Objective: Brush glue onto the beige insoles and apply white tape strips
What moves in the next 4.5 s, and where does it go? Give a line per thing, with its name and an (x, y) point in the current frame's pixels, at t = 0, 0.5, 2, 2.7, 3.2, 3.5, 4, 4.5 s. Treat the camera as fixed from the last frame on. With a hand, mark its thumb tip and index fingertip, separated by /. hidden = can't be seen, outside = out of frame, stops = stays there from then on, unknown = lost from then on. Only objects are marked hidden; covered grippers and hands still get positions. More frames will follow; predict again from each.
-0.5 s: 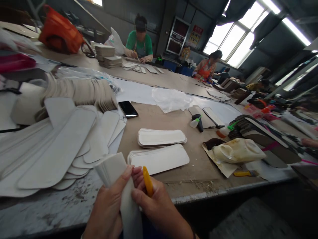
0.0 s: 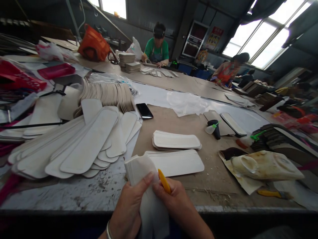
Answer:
yellow-handled glue brush: (165, 183) (178, 163) (196, 159) (200, 154) (214, 160) (212, 162) (213, 179) (209, 180)
bundle of white tape strips: (143, 187) (130, 182) (138, 172) (136, 171) (133, 175) (128, 182) (122, 187) (117, 186)
beige insole: (173, 163) (173, 163) (173, 163) (173, 163) (173, 166) (173, 169) (167, 177) (162, 180)
white tape strip: (158, 199) (184, 184) (169, 168) (169, 169) (170, 168) (172, 170) (168, 178) (161, 180)
left hand: (156, 173)/(155, 172) (146, 167)/(140, 170) (152, 168)/(144, 179) (150, 169)/(142, 182) (149, 168)/(140, 173) (147, 170)/(140, 179) (140, 174)/(132, 183) (134, 178)/(131, 171)
right hand: (152, 184)/(159, 196) (168, 168)/(175, 176) (196, 162)/(197, 164) (199, 156)/(201, 158) (205, 158)/(203, 161) (199, 161)/(204, 169) (198, 168)/(202, 177) (193, 171)/(197, 179)

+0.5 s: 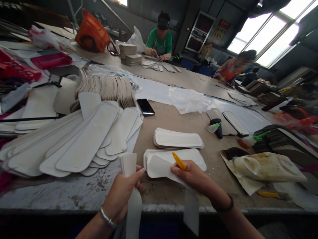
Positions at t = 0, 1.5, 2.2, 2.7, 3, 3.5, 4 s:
yellow-handled glue brush: (181, 163) (199, 159) (203, 154) (218, 161) (217, 163) (218, 181) (214, 182)
bundle of white tape strips: (131, 183) (139, 171) (137, 170) (133, 174) (129, 183) (122, 188) (117, 186)
beige insole: (175, 163) (175, 163) (175, 163) (175, 166) (176, 170) (171, 179) (165, 180)
white tape strip: (186, 185) (170, 167) (171, 168) (172, 167) (175, 170) (170, 178) (163, 180)
left hand: (148, 167)/(142, 170) (154, 168)/(145, 179) (151, 169)/(142, 181) (150, 168)/(140, 171) (149, 170)/(141, 179) (141, 175)/(133, 184) (135, 178)/(132, 170)
right hand: (171, 168)/(178, 177) (199, 162)/(199, 164) (202, 155)/(203, 157) (209, 158)/(206, 161) (203, 161)/(207, 170) (202, 170)/(206, 179) (197, 173)/(199, 180)

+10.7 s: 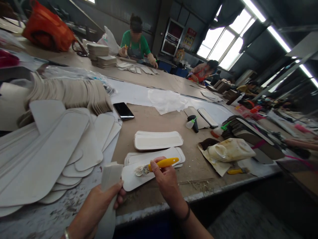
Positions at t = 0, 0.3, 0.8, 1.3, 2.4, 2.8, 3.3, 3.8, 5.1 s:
yellow-handled glue brush: (157, 166) (194, 155) (157, 172) (154, 182) (157, 180) (176, 174) (149, 165) (132, 164) (171, 155)
bundle of white tape strips: (110, 189) (112, 185) (117, 195) (118, 198) (118, 198) (113, 194) (108, 189) (109, 183) (113, 182)
white tape strip: hidden hidden hidden (138, 177) (138, 185) (154, 199) (160, 194) (154, 183) (149, 171)
left hand: (129, 179)/(124, 192) (127, 178)/(123, 192) (142, 190)/(138, 203) (139, 189)/(140, 188) (140, 185)/(136, 183) unknown
right hand: (153, 160)/(153, 164) (187, 151)/(187, 154) (147, 172)/(149, 178) (132, 182)/(140, 186) (143, 175)/(144, 182) (164, 165)/(166, 169) (142, 174)/(148, 176) (131, 173)/(136, 173) (174, 154)/(174, 156)

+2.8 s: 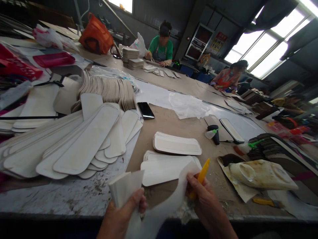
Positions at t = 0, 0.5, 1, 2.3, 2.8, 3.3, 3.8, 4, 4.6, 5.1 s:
yellow-handled glue brush: (198, 185) (169, 169) (150, 163) (188, 163) (187, 164) (189, 163) (212, 169) (215, 175) (215, 169) (213, 152)
bundle of white tape strips: (133, 188) (129, 182) (131, 176) (133, 175) (135, 174) (136, 174) (128, 175) (131, 181) (133, 165) (138, 161)
beige insole: (168, 170) (168, 170) (168, 170) (168, 170) (168, 170) (168, 170) (168, 179) (173, 177) (172, 164) (176, 142)
white tape strip: (170, 204) (176, 201) (170, 188) (163, 174) (163, 175) (164, 175) (164, 179) (171, 178) (171, 164) (176, 142)
right hand: (187, 173)/(185, 177) (161, 175)/(166, 179) (149, 172)/(153, 173) (191, 162)/(191, 164) (192, 164)/(189, 166) (195, 164)/(193, 165) (203, 166)/(202, 173) (199, 171)/(204, 180) (205, 159)/(206, 167) (204, 152)/(208, 159)

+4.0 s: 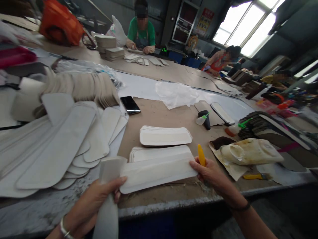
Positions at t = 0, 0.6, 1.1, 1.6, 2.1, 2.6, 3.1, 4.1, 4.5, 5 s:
yellow-handled glue brush: (202, 161) (201, 156) (201, 138) (204, 154) (156, 162) (156, 168) (199, 167) (165, 179) (156, 178) (158, 177)
bundle of white tape strips: (109, 186) (107, 169) (118, 162) (117, 179) (112, 184) (113, 183) (114, 180) (114, 182) (112, 184) (111, 185)
beige insole: (159, 172) (157, 158) (163, 134) stops
white tape strip: (159, 172) (157, 158) (163, 134) stops
left hand: (129, 177)/(120, 188) (128, 158)/(118, 167) (135, 154)/(124, 172) (132, 173)/(124, 191) (131, 175)/(124, 191) (129, 177)/(123, 193) (129, 179)/(124, 195) (130, 178)/(125, 195) (128, 177)/(125, 191) (126, 179)/(124, 196)
right hand: (187, 161)/(193, 168) (190, 148)/(194, 155) (193, 139)/(197, 146) (192, 151)/(197, 160) (163, 152)/(153, 157) (151, 163)/(152, 167) (192, 161)/(189, 162) (156, 178)/(151, 176) (150, 177)/(144, 178) (156, 173)/(152, 177)

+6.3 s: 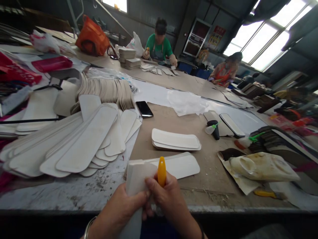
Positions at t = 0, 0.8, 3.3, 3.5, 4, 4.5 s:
yellow-handled glue brush: (161, 179) (177, 171) (204, 163) (209, 164) (210, 175) (212, 176)
bundle of white tape strips: (137, 187) (126, 187) (132, 177) (124, 182) hidden hidden
beige insole: (170, 169) (170, 169) (170, 169) (169, 173) (162, 175) (164, 176)
white tape strip: (145, 181) (193, 200) (169, 172) (169, 173) (162, 175) (163, 176)
left hand: (155, 189)/(150, 203) (143, 175)/(139, 178) (147, 176)/(138, 184) (143, 172)/(137, 171) unknown
right hand: (147, 175)/(150, 184) (170, 176)/(179, 183) (200, 163)/(198, 167) (196, 164)/(201, 170) (195, 170)/(199, 178) (198, 172)/(200, 181)

